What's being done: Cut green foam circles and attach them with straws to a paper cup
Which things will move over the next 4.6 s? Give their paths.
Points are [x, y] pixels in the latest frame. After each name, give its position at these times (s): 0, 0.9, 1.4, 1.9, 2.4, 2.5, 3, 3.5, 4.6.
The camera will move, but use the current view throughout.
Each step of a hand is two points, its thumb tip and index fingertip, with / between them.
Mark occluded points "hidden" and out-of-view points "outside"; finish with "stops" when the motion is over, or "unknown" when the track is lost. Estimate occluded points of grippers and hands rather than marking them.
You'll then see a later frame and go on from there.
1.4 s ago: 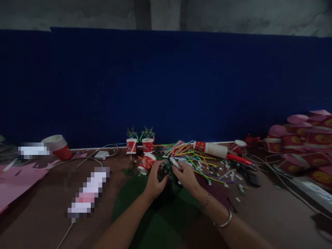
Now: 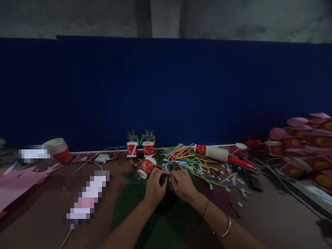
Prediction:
red paper cup with straw arms: [146, 167] [146, 167] [146, 167] [150, 165] [170, 171] [170, 171] [172, 172] [173, 174] [175, 175]
white tape roll: [173, 167] [191, 167] [201, 167] stops
left hand: [166, 177]/[168, 176] [162, 173]/[164, 173] [164, 175]/[166, 170] [151, 170]/[144, 166] [166, 179]/[162, 165] [168, 180]/[163, 165] [169, 181]/[165, 166] [170, 183]/[167, 168] [173, 184]/[168, 170]
right hand: [172, 175]/[169, 178] [191, 166]/[188, 163] [173, 176]/[171, 178] [176, 167]/[175, 168] [183, 159]/[183, 159] [183, 159]/[183, 159] [183, 161]/[181, 162] stops

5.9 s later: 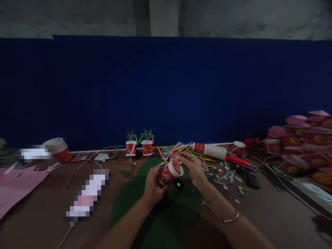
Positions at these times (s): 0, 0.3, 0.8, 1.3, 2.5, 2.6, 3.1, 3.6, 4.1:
red paper cup with straw arms: [170, 172] [173, 174] [173, 182] [171, 189] [163, 180] [163, 180] [164, 181] stops
left hand: [170, 182]/[164, 168] [173, 186]/[166, 169] [173, 184]/[171, 171] [170, 176]/[170, 175] stops
right hand: [179, 157]/[178, 154] [178, 159]/[179, 163] [173, 168]/[173, 172] [168, 170]/[166, 170] [169, 172]/[166, 174] stops

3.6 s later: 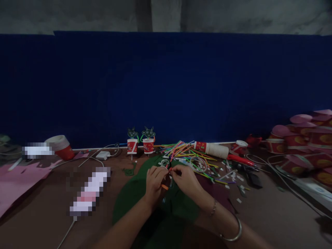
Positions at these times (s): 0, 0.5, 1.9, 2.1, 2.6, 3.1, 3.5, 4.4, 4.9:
red paper cup with straw arms: [166, 181] [166, 181] [167, 182] [167, 182] [167, 182] [166, 181] [166, 181] [158, 173] [152, 172]
left hand: [169, 175]/[171, 174] [169, 175]/[170, 173] [169, 176]/[171, 173] [169, 175]/[170, 173] [169, 176]/[171, 174] [169, 174]/[170, 173] [169, 176]/[171, 174] [155, 162]/[154, 159] [146, 160]/[144, 158]
right hand: [172, 171]/[169, 175] [171, 170]/[169, 174] [173, 172]/[170, 177] [172, 172]/[170, 176] [173, 172]/[170, 177] [173, 172]/[170, 175] [172, 172]/[170, 177] [185, 166]/[185, 167] [179, 158]/[176, 160]

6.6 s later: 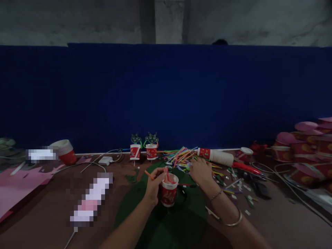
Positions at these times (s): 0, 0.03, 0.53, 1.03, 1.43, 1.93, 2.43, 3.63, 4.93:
red paper cup with straw arms: [169, 190] [169, 190] [162, 179] [168, 186] [170, 191] [168, 192] [168, 192] [169, 196] [171, 183]
green foam circle with face: hidden hidden hidden [163, 185] [169, 166] [168, 167] [168, 167] [169, 168] [179, 164]
left hand: [166, 174]/[165, 171] [166, 173]/[165, 171] [159, 168]/[158, 166] [160, 168]/[158, 167] [167, 173]/[165, 171] [167, 176]/[166, 172] [165, 175]/[163, 169] [169, 174]/[163, 168] [176, 180]/[168, 167]
right hand: [191, 164]/[189, 162] [191, 164]/[189, 162] [161, 193]/[160, 190] [169, 181]/[168, 182] [174, 168]/[176, 167] [172, 170]/[175, 172] [172, 170]/[175, 172] [169, 174]/[169, 175] [176, 165]/[180, 170]

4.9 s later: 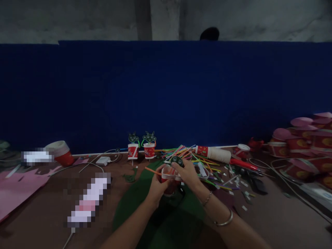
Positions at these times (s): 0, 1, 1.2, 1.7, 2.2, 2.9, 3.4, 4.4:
red paper cup with straw arms: [169, 181] [170, 189] [168, 189] [170, 185] [172, 181] [156, 220] [157, 217] [157, 217]
green foam circle with face: [177, 163] [170, 168] [171, 168] [175, 163] [171, 158] [157, 188] [159, 188] [162, 187]
left hand: [174, 179]/[166, 166] [166, 178]/[166, 168] [163, 177]/[162, 167] [159, 168]/[159, 161] [174, 177]/[173, 171] [154, 202]/[144, 222] [164, 171]/[160, 177] [165, 165]/[167, 167]
right hand: [174, 163]/[177, 169] [168, 170]/[168, 171] [169, 169]/[168, 171] [171, 165]/[172, 168] [176, 158]/[174, 162] [169, 195]/[165, 191] [170, 191]/[167, 191] [192, 165]/[190, 168]

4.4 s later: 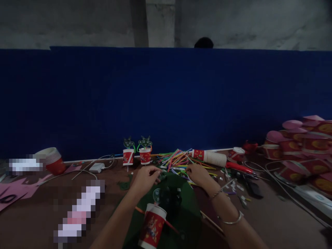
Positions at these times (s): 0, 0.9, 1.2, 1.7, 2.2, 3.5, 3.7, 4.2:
left hand: [161, 172]/[163, 174] [162, 172]/[164, 174] [163, 171]/[165, 173] [166, 172]/[168, 164] [164, 175]/[165, 173] [159, 164]/[164, 168] [160, 165]/[165, 170] [161, 168]/[165, 166]
right hand: [189, 171]/[187, 173] [191, 177]/[191, 177] [180, 165]/[181, 170] [171, 172]/[169, 171] [171, 174]/[167, 175] [178, 171]/[176, 173] [172, 169]/[170, 172] [170, 169]/[171, 173]

